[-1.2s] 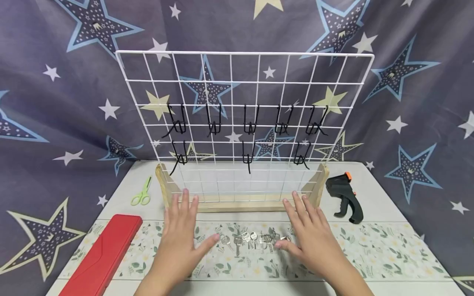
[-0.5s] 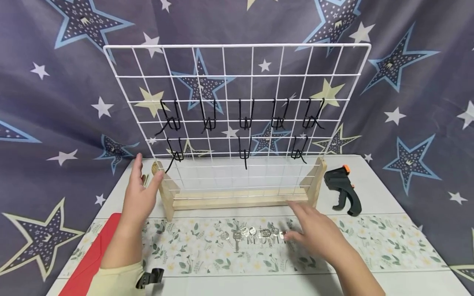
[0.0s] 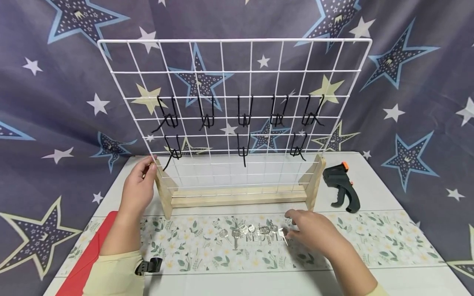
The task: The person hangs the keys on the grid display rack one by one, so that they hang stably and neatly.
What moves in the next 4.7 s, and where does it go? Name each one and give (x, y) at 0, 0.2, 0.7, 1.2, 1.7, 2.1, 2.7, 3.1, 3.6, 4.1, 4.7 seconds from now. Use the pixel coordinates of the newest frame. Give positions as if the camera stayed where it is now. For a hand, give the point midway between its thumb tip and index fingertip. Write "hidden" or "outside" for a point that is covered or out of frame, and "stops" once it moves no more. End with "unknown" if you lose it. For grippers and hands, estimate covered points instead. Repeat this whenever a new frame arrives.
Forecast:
small silver key with ring: (282, 234) (282, 234) (281, 234) (284, 233) (284, 228) (286, 210) (299, 188) (304, 177) (303, 170) (297, 168) (295, 162)
right hand: (281, 226) (279, 229) (279, 232) (279, 226) (280, 220) (282, 205) (296, 179) (302, 166) (301, 161) (299, 163) (296, 157)

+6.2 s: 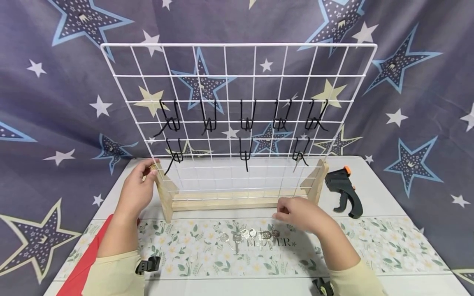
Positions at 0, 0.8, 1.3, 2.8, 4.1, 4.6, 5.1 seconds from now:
small silver key with ring: (276, 236) (276, 237) (276, 236) (254, 192) (248, 180) (245, 176) (245, 169)
right hand: (272, 215) (271, 229) (271, 225) (255, 186) (247, 175) (245, 167) (245, 162)

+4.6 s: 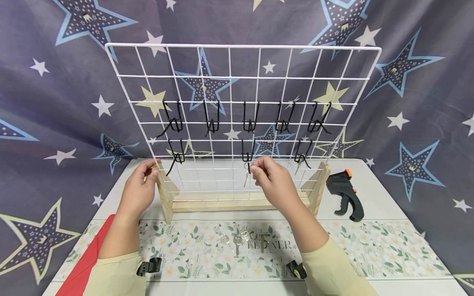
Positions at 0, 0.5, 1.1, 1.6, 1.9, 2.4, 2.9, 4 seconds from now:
small silver key with ring: (247, 178) (247, 171) (245, 166) stops
small silver key with ring: (268, 240) (268, 240) (268, 240) (268, 240) (268, 240) (268, 240) (268, 242) (258, 234)
right hand: (247, 169) (247, 164) (248, 163) (252, 180) (255, 201) (259, 231) (260, 237) (261, 223)

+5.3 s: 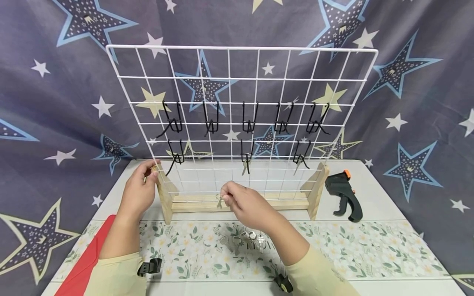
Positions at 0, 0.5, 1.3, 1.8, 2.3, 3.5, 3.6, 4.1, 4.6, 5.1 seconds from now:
small silver key with ring: (220, 201) (201, 198) (171, 187) (172, 179) (177, 170) (180, 164) stops
right hand: (218, 198) (199, 192) (170, 181) (171, 173) (176, 164) (211, 188) (218, 193) (246, 215) (256, 231) (257, 231)

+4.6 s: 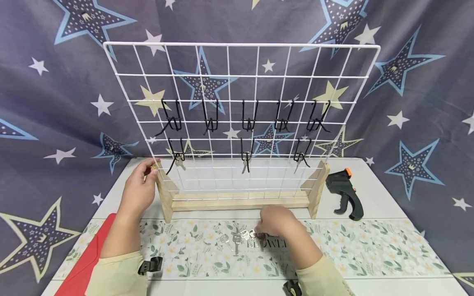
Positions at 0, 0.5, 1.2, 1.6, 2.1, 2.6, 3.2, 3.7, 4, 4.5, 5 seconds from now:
small silver key with ring: (260, 238) (260, 240) (261, 222) (262, 206) (284, 186) (317, 157) (321, 148) (319, 144) (316, 140) (314, 136) (313, 134)
right hand: (256, 230) (257, 229) (257, 213) (259, 200) (285, 178) (321, 149) (329, 136) (321, 136) (319, 134) (314, 129) (313, 128)

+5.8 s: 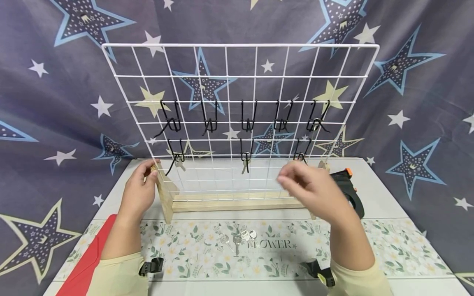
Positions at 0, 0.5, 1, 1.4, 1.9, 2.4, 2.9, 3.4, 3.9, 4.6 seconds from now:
round-headed silver key with ring: (253, 236) (253, 236) (251, 236) (249, 234) (250, 237) (256, 231) (252, 223) (250, 210) (260, 194) (274, 170)
right hand: (274, 179) (246, 217) (244, 231) (244, 234) (247, 235) (256, 227) (253, 216) (250, 202) (262, 185) (282, 161)

